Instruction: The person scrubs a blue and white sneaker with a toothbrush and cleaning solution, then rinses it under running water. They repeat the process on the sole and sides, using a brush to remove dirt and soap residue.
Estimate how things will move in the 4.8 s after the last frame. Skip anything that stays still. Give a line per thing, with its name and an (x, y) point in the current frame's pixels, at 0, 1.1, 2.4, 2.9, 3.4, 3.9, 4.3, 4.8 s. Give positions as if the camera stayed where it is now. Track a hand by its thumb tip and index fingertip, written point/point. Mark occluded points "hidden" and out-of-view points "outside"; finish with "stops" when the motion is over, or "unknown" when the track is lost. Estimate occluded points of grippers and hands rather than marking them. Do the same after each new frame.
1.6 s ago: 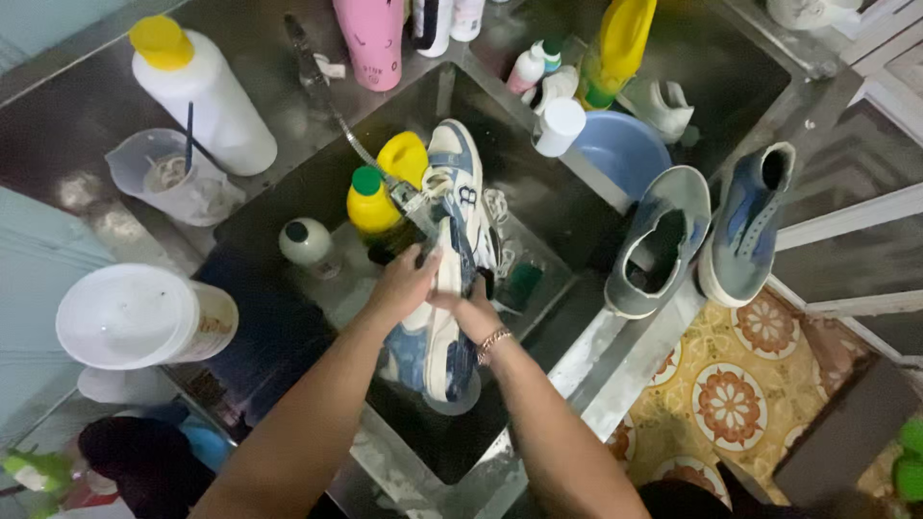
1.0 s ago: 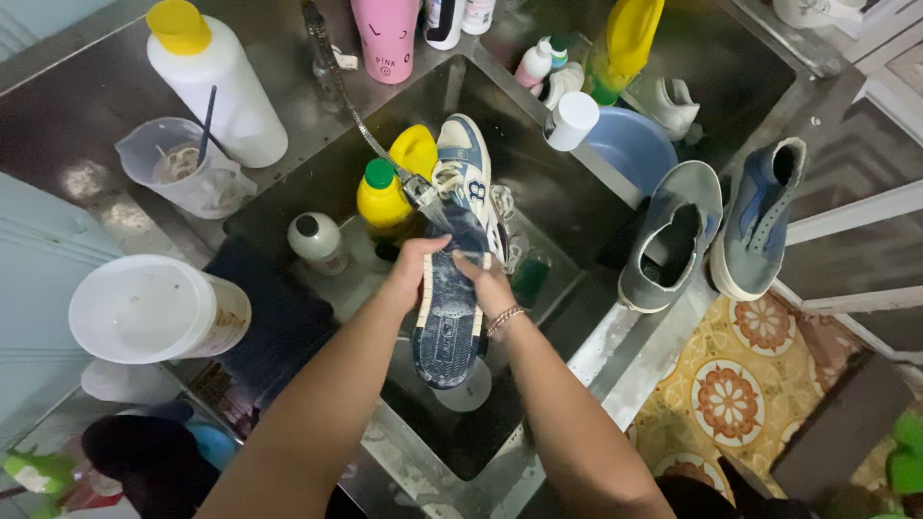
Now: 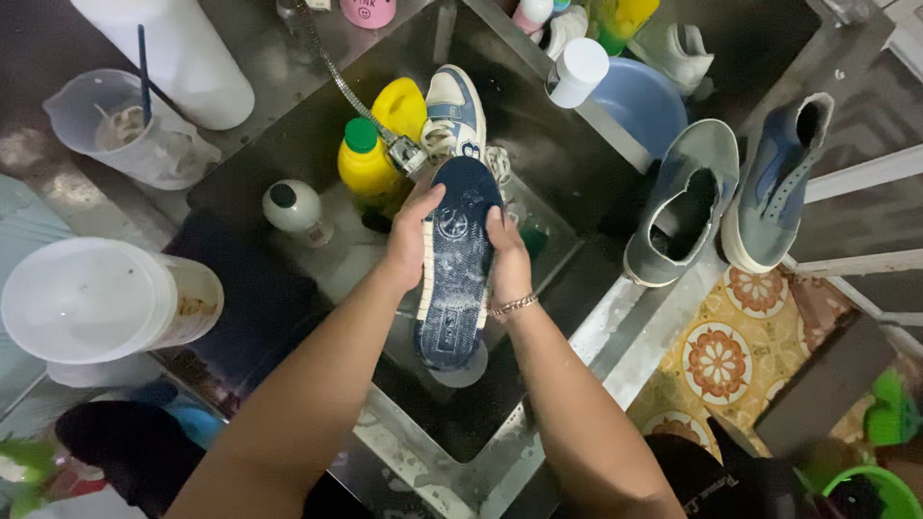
blue and white sneaker: (457, 265) (475, 217) (514, 195) (519, 194) (493, 155) (502, 151) (514, 152) (531, 198)
white cleaning brush: hidden hidden (483, 261) (483, 261) (477, 267) (499, 253) (525, 236) (581, 241)
left hand: (437, 188)/(453, 167) (444, 202)/(442, 185) (431, 192)/(433, 190) (505, 242)/(475, 177) (484, 220)/(423, 157) (484, 234)/(419, 165) (493, 245)/(421, 181) (470, 246)/(470, 181)
right hand: (495, 208)/(475, 203) (524, 176)/(514, 174) (599, 186)/(569, 189) (603, 181)/(563, 176) (495, 215)/(477, 207) (458, 234)/(453, 235) (547, 196)/(522, 196) (541, 221)/(552, 204)

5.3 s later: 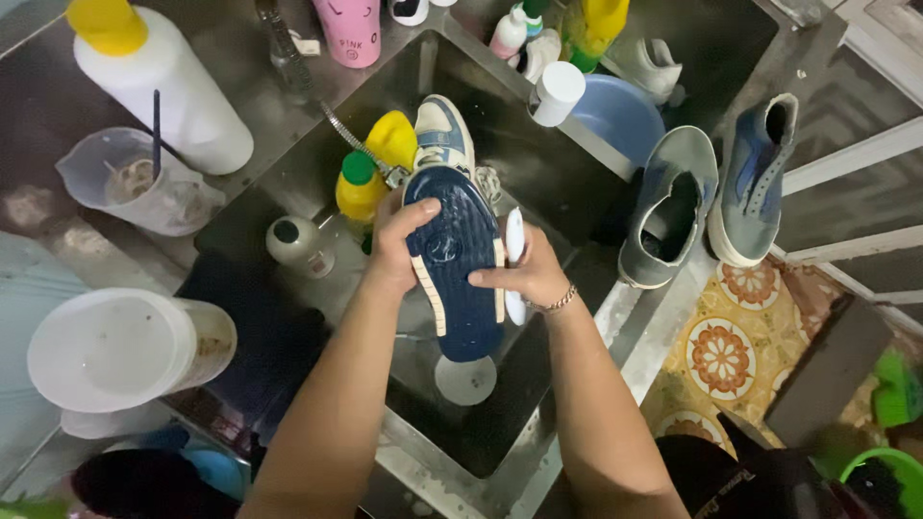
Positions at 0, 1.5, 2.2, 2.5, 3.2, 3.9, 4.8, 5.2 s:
white cleaning brush: (515, 267) (499, 254) (492, 232) (482, 229) (482, 224) (474, 235) (451, 254) (464, 240)
left hand: (428, 204)/(443, 188) (445, 213)/(443, 204) (435, 209)/(437, 200) (439, 214)/(438, 203) (446, 215)/(444, 207) (442, 218)/(438, 213) stops
right hand: (475, 279)/(478, 244) (456, 245)/(469, 238) (478, 233)/(490, 227) (468, 236)/(480, 229) (471, 231)/(481, 231) (459, 241)/(472, 245) (448, 253)/(461, 244) (449, 250)/(464, 255)

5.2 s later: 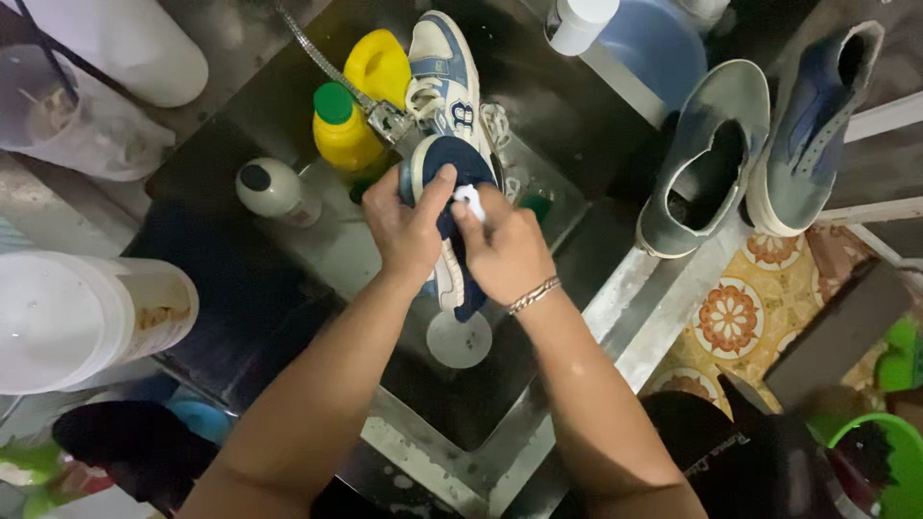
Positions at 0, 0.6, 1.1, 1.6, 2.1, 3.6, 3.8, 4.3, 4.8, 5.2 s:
blue and white sneaker: (450, 221) (455, 228) (451, 203) (446, 190) (462, 221) (439, 238) (441, 233) (464, 185) (497, 174) (474, 174)
white cleaning brush: (472, 205) (469, 211) (461, 220) (449, 211) (548, 223) (501, 241) (501, 240) (520, 210) (547, 204) (531, 190)
left hand: (444, 167)/(442, 170) (453, 173)/(452, 176) (419, 138)/(435, 147) (425, 149)/(432, 153) (418, 134)/(434, 145) (409, 155)/(423, 141) (435, 154)/(437, 164) (419, 148)/(430, 168) (453, 167)/(457, 169) (463, 176)/(458, 158)
right hand: (452, 212)/(470, 217) (453, 209)/(465, 209) (453, 230)/(462, 231) (444, 220)/(459, 220) (538, 170)/(538, 184) (466, 184)/(479, 198) (469, 176)/(482, 189) (507, 144)/(513, 158) (565, 132)/(542, 139) (485, 157)/(465, 165)

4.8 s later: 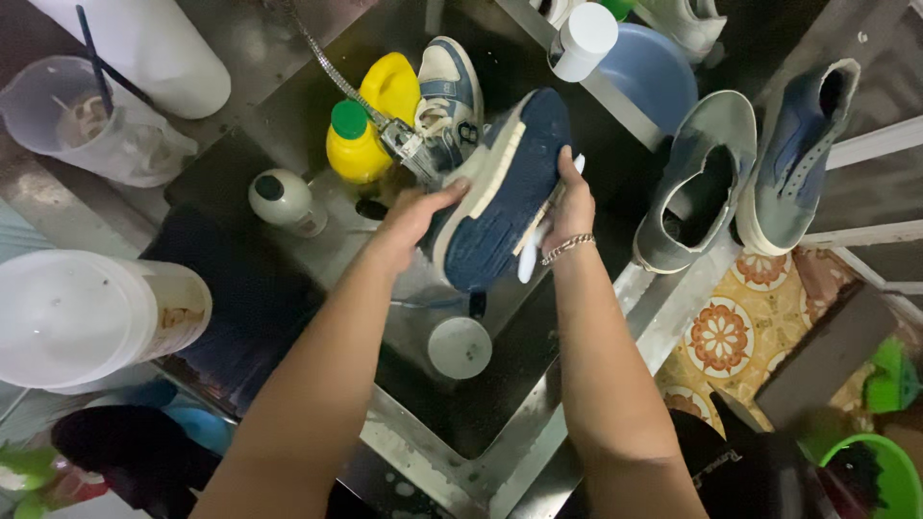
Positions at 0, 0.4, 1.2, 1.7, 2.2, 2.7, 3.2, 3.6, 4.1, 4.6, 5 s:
blue and white sneaker: (500, 190) (478, 190) (482, 189) (486, 190) (484, 190) (478, 188) (495, 147) (513, 159) (467, 233) (415, 266) (425, 231)
white cleaning brush: (548, 219) (532, 206) (530, 222) (529, 230) stops
left hand: (460, 183)/(463, 185) (469, 191)/(465, 175) (481, 190)/(469, 187) (475, 174)/(472, 179) (483, 204)/(474, 188) (450, 143)/(448, 181) (418, 172)/(432, 184) (443, 187)/(475, 190) (428, 245)/(468, 253) (394, 265)/(427, 257) (389, 274)/(417, 260)
right hand: (565, 151)/(543, 157) (489, 174)/(470, 182) (502, 171)/(476, 174) (504, 172)/(482, 175) (507, 173)/(485, 178) (497, 171)/(488, 186) (470, 187)/(546, 150) (512, 222)/(584, 165) (503, 265)/(514, 236) (631, 349)/(620, 356) (569, 303)/(552, 306)

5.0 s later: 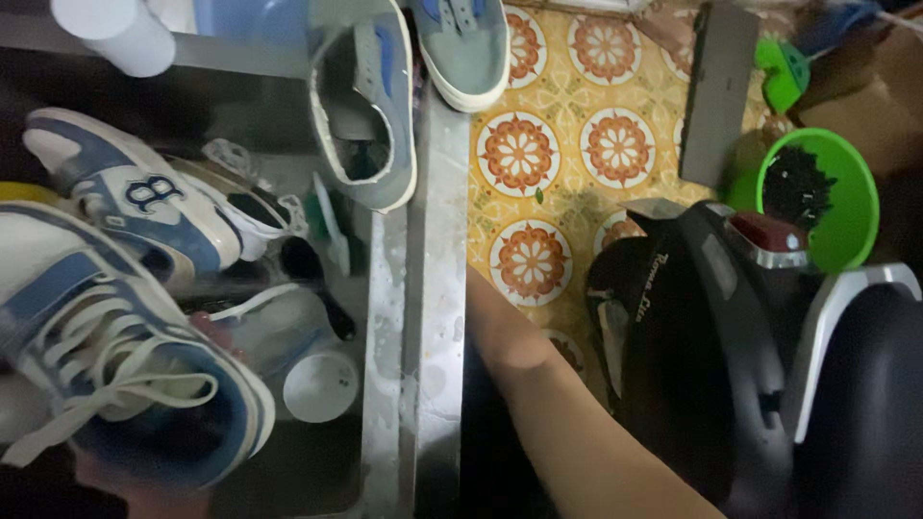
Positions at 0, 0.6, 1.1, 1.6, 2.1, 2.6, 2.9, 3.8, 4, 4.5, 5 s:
blue and white sneaker: (123, 346) (105, 340) (141, 369) (184, 329) (190, 315) (161, 322) (145, 330) (91, 347) (82, 347) (73, 337) (76, 340)
black spray nozzle: hidden (523, 237) (376, 480) (306, 439) (305, 429) (328, 403) (332, 395) (342, 386) (337, 388) (327, 402) (324, 409)
left hand: (113, 417)/(146, 374) (72, 406)/(114, 366) (79, 410)/(113, 356) (123, 350)/(164, 312) (129, 337)/(165, 303) (98, 349)/(139, 322) (103, 364)/(134, 330) (61, 404)/(85, 351) (54, 406)/(77, 353) (55, 393)/(64, 355) (38, 389)/(66, 348)
right hand: (424, 240)/(417, 252) (543, 245)/(493, 240) (381, 505)/(373, 455) (311, 431)/(313, 447) (312, 415)/(310, 441) (341, 400)/(330, 412) (346, 393)/(330, 407) (362, 377)/(340, 403) (356, 380)/(336, 405) (334, 390)/(326, 414) (338, 392)/(324, 423)

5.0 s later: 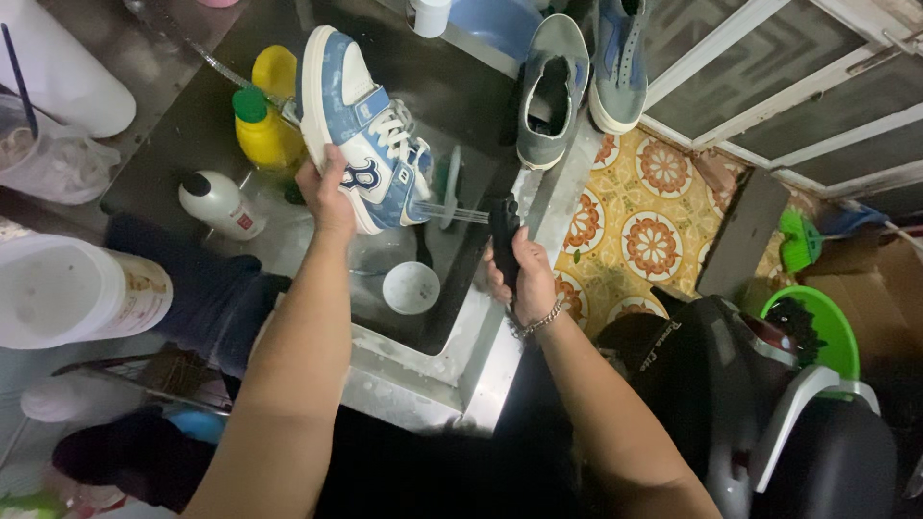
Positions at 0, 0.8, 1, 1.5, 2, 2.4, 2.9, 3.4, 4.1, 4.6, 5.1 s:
blue and white sneaker: (361, 134) (377, 151) (377, 151) (375, 154) (373, 160) (367, 161) (365, 159) (365, 156) (363, 153) (350, 156) (361, 160)
black spray nozzle: (505, 241) (519, 234) (521, 234) (513, 232) (509, 223) (505, 219) (499, 222) (502, 221) (499, 219) (488, 220) (492, 223)
left hand: (332, 148)/(342, 139) (347, 145)/(360, 143) (346, 145)/(361, 144) (344, 146)/(358, 147) (331, 148)/(346, 142) (326, 153)/(341, 145) (320, 152)/(341, 143) (324, 153)/(342, 137) (319, 151)/(344, 138) (311, 153)/(324, 138) (320, 160)/(335, 143)
right hand: (529, 227)/(492, 256) (545, 227)/(502, 253) (546, 228)/(504, 252) (536, 225)/(498, 251) (529, 210)/(494, 240) (527, 205)/(492, 234) (522, 203)/(485, 237) stops

